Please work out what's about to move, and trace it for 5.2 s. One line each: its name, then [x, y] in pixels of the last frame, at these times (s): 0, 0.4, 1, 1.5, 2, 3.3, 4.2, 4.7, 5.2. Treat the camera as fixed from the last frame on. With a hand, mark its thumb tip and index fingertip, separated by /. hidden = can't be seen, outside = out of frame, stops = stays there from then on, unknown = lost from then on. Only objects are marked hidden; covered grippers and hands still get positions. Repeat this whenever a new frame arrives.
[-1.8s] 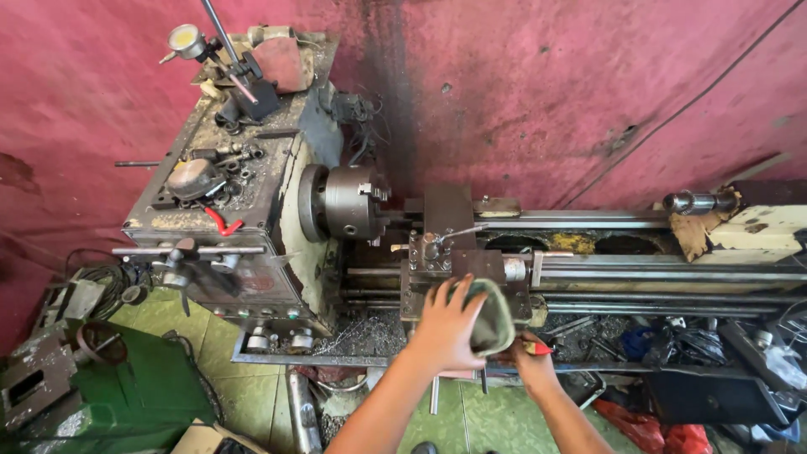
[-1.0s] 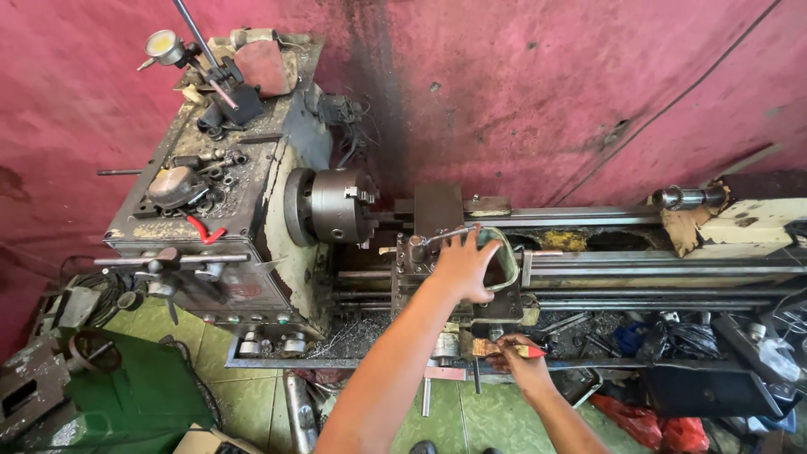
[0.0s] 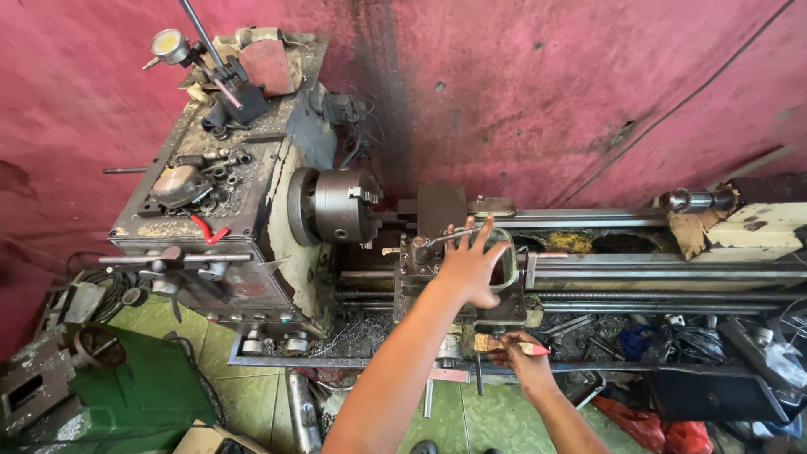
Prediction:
paintbrush with red-tipped handle: [509, 346] [506, 341] [489, 338] [487, 340] [489, 339] [487, 342] [477, 334] stops
left hand: [493, 305]/[511, 242] [482, 362]/[453, 330] [473, 375]/[432, 360] [470, 373]/[434, 362] [471, 370]/[442, 358] [451, 373]/[437, 361] [447, 368]/[455, 371] [455, 355]/[459, 363] [460, 365]/[430, 351]
right hand: [503, 337]/[503, 338] [496, 337]/[495, 335] [481, 330]/[480, 331] [477, 333]/[477, 334] [479, 334]/[479, 332] [476, 336]/[475, 337] [465, 328]/[466, 329] stops

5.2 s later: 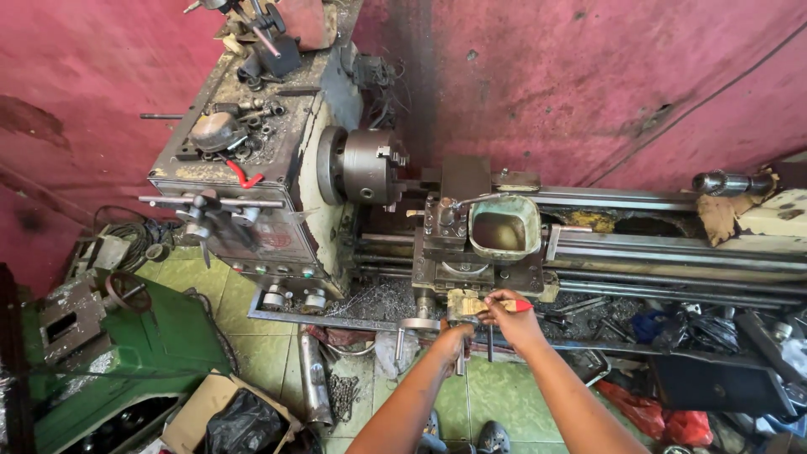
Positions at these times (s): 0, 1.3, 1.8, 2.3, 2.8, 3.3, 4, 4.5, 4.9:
paintbrush with red-tipped handle: [496, 305] [498, 305] [497, 305] [494, 304] [510, 293] [496, 290] [490, 299] [469, 299] [496, 298]
left hand: [474, 333]/[444, 320] [496, 320]/[454, 317] [491, 316]/[445, 318] [485, 330]/[450, 318] [488, 335]/[452, 320] [493, 336]/[457, 321] [489, 333]/[449, 317] [497, 339]/[447, 317] [495, 340]/[443, 315]
right hand: [485, 299]/[486, 300] [489, 296]/[489, 298] [487, 300]/[486, 300] [484, 300]/[485, 299] [505, 287]/[505, 286] [488, 300]/[483, 293] [488, 311]/[481, 304] [463, 308]/[456, 303] [489, 294]/[486, 298]

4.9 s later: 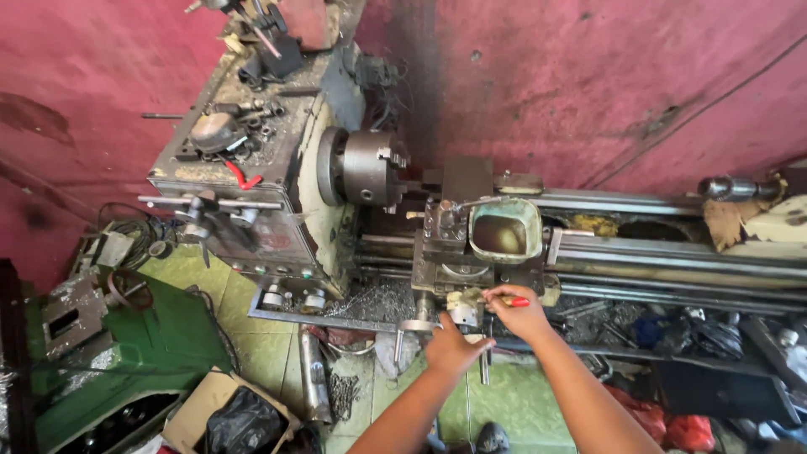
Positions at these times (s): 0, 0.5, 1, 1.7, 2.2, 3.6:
paintbrush with red-tipped handle: [496, 299] [502, 296] [506, 299] [475, 315] [476, 317] [515, 315]
left hand: [494, 342]/[442, 316] [496, 341]/[441, 312] [487, 345]/[441, 309] [476, 344]/[452, 341] [478, 346]/[458, 346] [479, 338]/[458, 346]
right hand: [489, 295]/[485, 298] [496, 293]/[491, 293] [505, 291]/[500, 294] [470, 327]/[465, 315] [473, 330]/[469, 316] [507, 304]/[507, 304]

